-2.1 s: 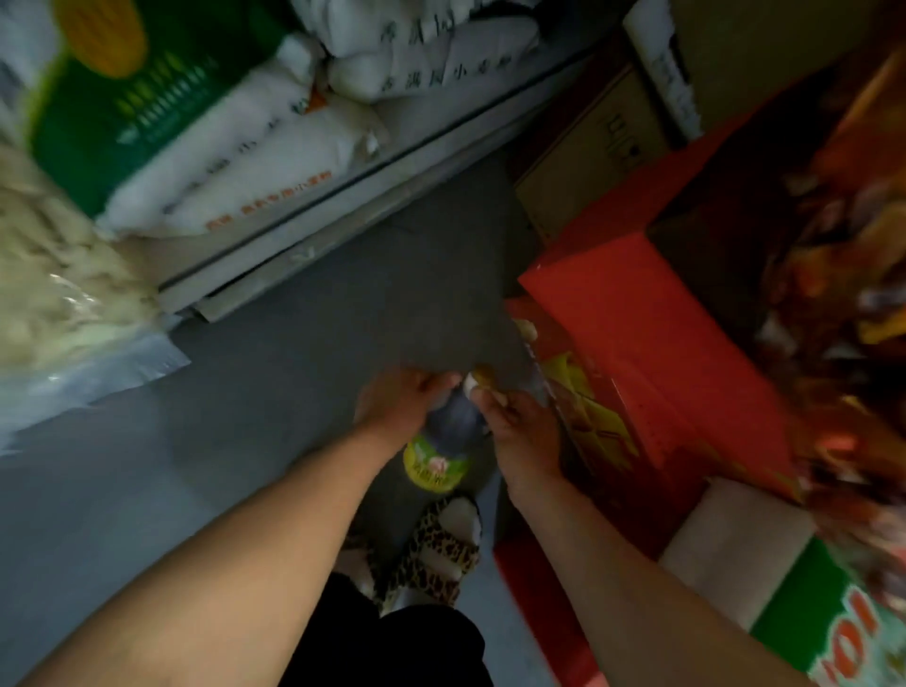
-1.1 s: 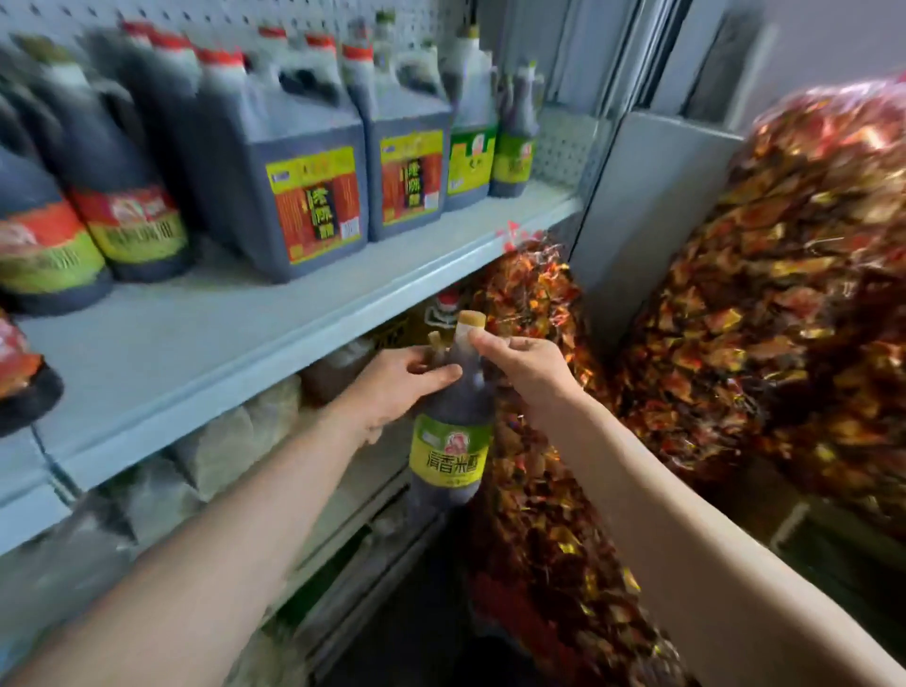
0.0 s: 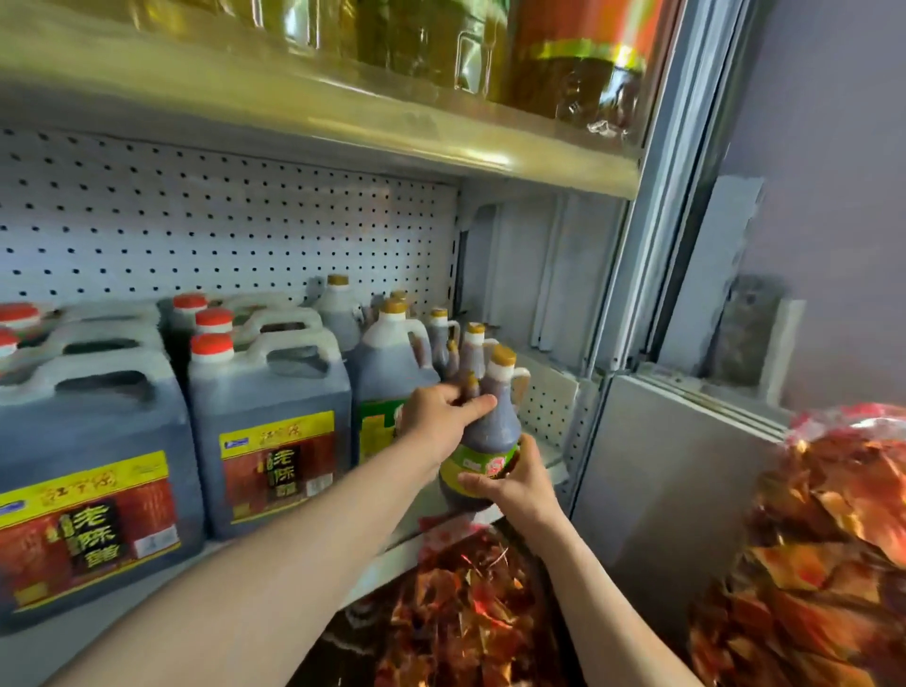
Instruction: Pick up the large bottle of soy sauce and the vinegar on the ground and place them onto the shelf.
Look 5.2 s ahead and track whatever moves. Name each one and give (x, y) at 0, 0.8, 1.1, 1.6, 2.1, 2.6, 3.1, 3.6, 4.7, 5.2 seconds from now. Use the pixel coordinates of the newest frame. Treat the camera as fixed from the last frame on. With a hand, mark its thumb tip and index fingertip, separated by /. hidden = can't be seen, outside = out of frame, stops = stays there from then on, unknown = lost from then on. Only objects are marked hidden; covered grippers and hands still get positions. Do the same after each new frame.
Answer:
small rice vinegar bottle with spout: (484, 436) (486, 408) stops
large rice vinegar jug with green and yellow label: (388, 390) (388, 390) (388, 390) (396, 395) (387, 390) (387, 385) (370, 369) (368, 366) (376, 370) (376, 370)
small rice vinegar bottle with spout: (439, 340) (439, 340) (439, 340) (439, 340) (439, 340) (439, 340) (439, 340) (439, 340) (441, 358) (443, 358)
left hand: (492, 396)/(483, 395) (490, 371)/(480, 378) (440, 326)/(426, 311) (414, 328)/(395, 298) (404, 327)/(386, 294) (407, 325)/(387, 293) (383, 316)/(368, 285) (379, 314)/(365, 284) (450, 311)/(427, 295) (437, 319)/(429, 305)
right hand: (458, 482)/(493, 439) (473, 444)/(491, 410) (475, 425)/(519, 383) (393, 430)/(428, 391) (379, 425)/(420, 393) (379, 421)/(419, 395) (360, 405)/(398, 378) (361, 403)/(401, 382) (478, 428)/(509, 397) (480, 431)/(508, 399)

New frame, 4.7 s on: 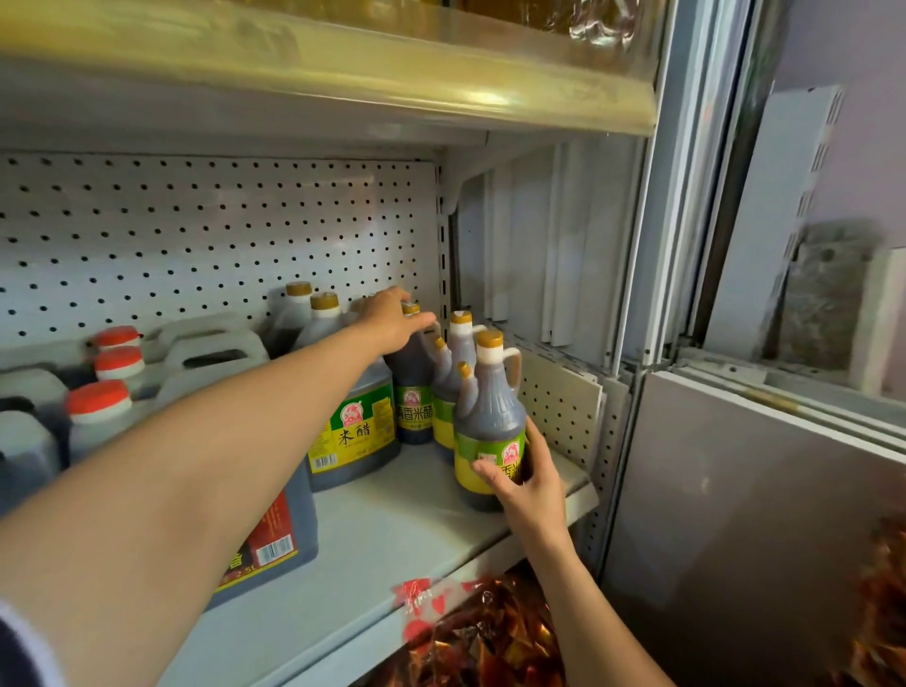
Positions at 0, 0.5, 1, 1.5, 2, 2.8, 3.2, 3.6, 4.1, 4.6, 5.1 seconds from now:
small rice vinegar bottle with spout: (453, 388) (453, 388) (453, 388) (453, 388) (453, 390) (440, 402) (439, 401) (440, 403) (445, 400) (447, 397) (452, 397)
small rice vinegar bottle with spout: (412, 380) (413, 380) (414, 378) (417, 377) (383, 377) stops
left hand: (434, 313)/(408, 296) (421, 323)/(413, 307) (427, 324)/(405, 312) (427, 324)/(401, 315) (475, 316)/(473, 310) (451, 331)/(450, 319) (454, 328)/(453, 322) (431, 361)/(417, 362) (437, 396)/(417, 384) (441, 374)/(412, 361) (464, 377)/(426, 360)
right hand: (473, 460)/(514, 414) (477, 462)/(514, 415) (476, 463)/(513, 414) (476, 462)/(513, 413) (478, 462)/(514, 413) (486, 472)/(515, 421) (476, 482)/(511, 428) (473, 485)/(512, 433) (476, 485)/(514, 434) (475, 481)/(517, 433) (486, 478)/(527, 435)

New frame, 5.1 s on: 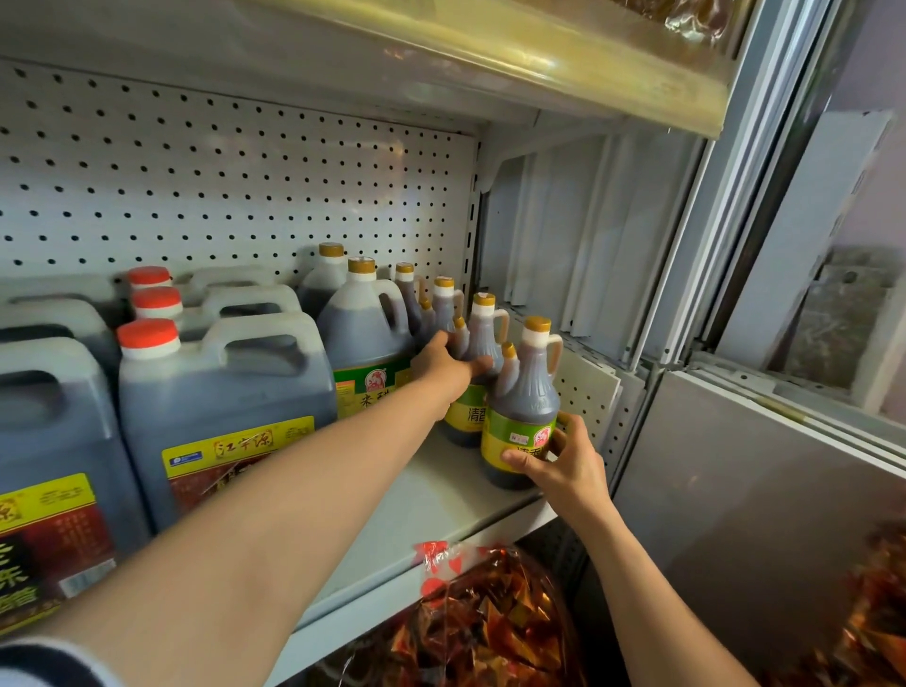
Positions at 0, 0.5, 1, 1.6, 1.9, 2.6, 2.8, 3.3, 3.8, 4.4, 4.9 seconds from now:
small rice vinegar bottle with spout: (442, 320) (442, 320) (442, 320) (442, 320) (442, 320) (435, 342) stops
left hand: (488, 357)/(450, 335) (489, 357)/(459, 338) (400, 231)/(360, 212) (376, 262)/(351, 274) (378, 258)/(348, 274) (427, 255)/(403, 268) (422, 265)/(401, 271) (413, 272)/(406, 273) (416, 267)/(407, 268) (347, 225)/(330, 217) (225, 365)/(184, 302)
right hand: (503, 455)/(544, 418) (511, 450)/(546, 408) (447, 354)/(496, 318) (382, 349)/(404, 327) (407, 292)/(415, 285) (435, 279)/(456, 268) (437, 287)/(457, 276) (428, 286)/(455, 283) (428, 284)/(454, 283) (382, 258)/(394, 257) (307, 406)/(305, 328)

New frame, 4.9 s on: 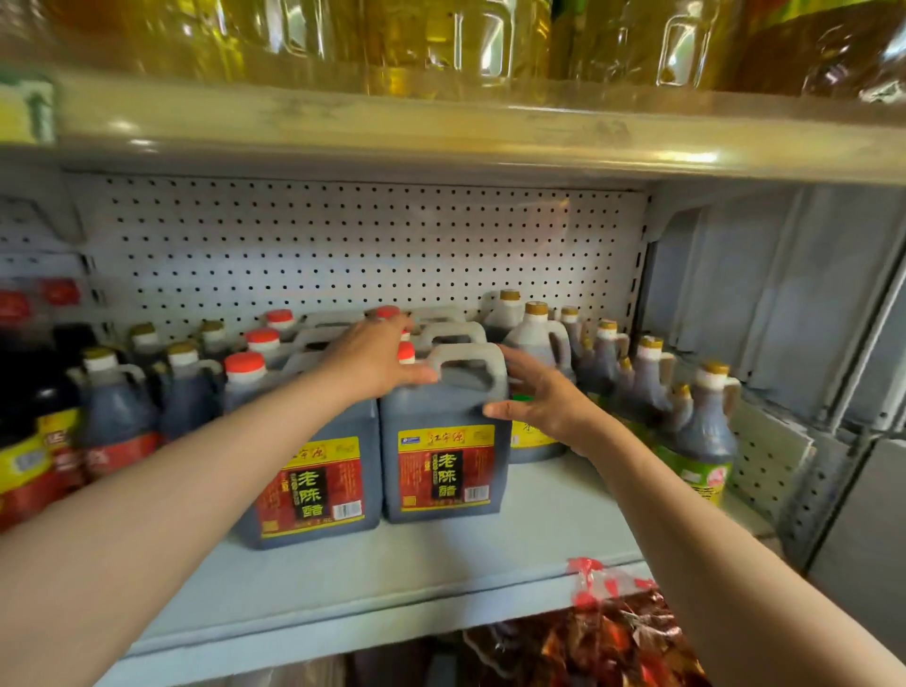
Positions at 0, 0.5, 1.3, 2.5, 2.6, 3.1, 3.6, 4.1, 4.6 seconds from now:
square aged vinegar jug with red cap: (304, 453) (304, 453) (304, 453) (318, 449) stops
left hand: (439, 377)/(414, 331) (432, 405)/(397, 343) (468, 308)/(446, 338) (268, 392)/(240, 367) (267, 392)/(241, 367) (265, 393)/(245, 365) (261, 399)/(241, 372) outside outside
right hand: (490, 416)/(491, 356) (487, 411)/(483, 362) (512, 338)/(540, 321) (317, 365)/(338, 335) (315, 361)/(338, 340) (312, 355)/(335, 346) (304, 358)/(337, 345) (45, 478)/(102, 446) outside

